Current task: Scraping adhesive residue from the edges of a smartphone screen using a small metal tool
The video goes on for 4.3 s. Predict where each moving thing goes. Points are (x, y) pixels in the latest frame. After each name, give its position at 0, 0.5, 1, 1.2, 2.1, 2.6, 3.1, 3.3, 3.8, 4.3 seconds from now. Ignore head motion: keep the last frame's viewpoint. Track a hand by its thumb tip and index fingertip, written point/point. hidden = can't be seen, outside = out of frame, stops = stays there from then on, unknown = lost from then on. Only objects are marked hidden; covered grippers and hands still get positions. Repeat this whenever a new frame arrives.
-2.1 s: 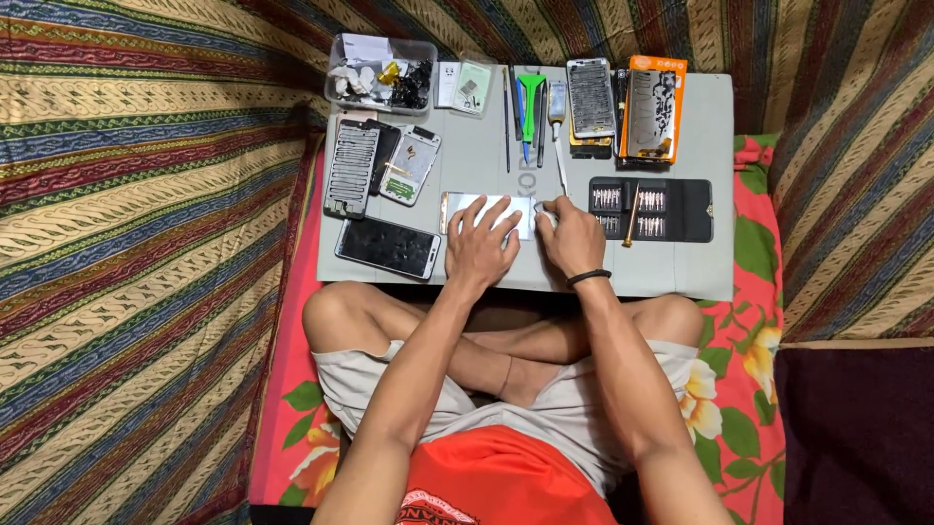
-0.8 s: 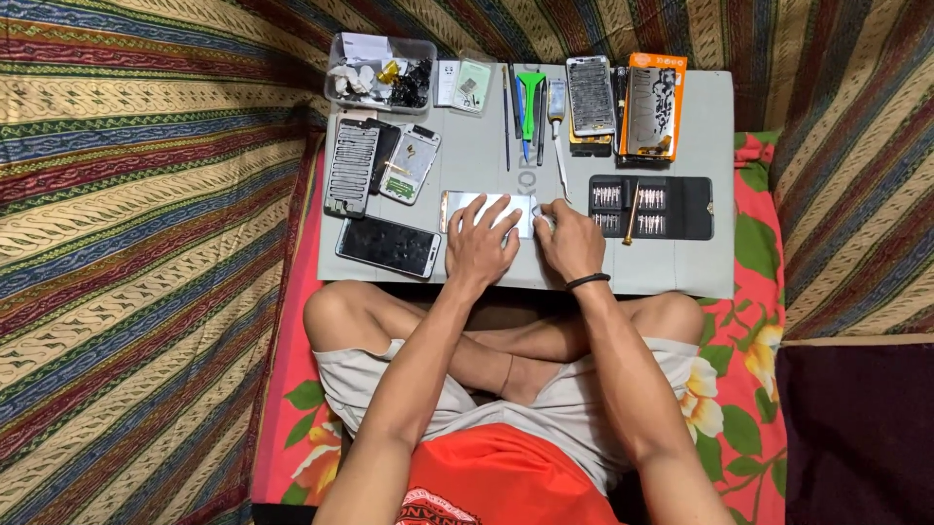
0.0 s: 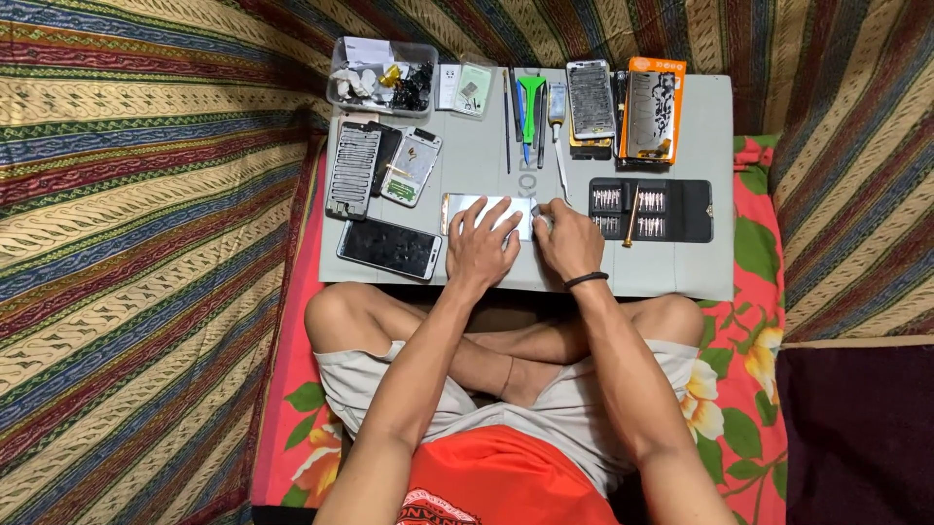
small metal scraper blade: (537, 211) (537, 212) (537, 220) (538, 210) (539, 222) (540, 218) (541, 216) (541, 215) (537, 217) (536, 233)
right hand: (540, 223)/(545, 215) (540, 224)/(546, 216) (541, 229)/(545, 221) (540, 223)/(546, 215) (541, 232)/(547, 223) (541, 229)/(547, 220) (543, 226)/(548, 217) (542, 226)/(548, 217) (540, 228)/(547, 219) (538, 243)/(544, 235)

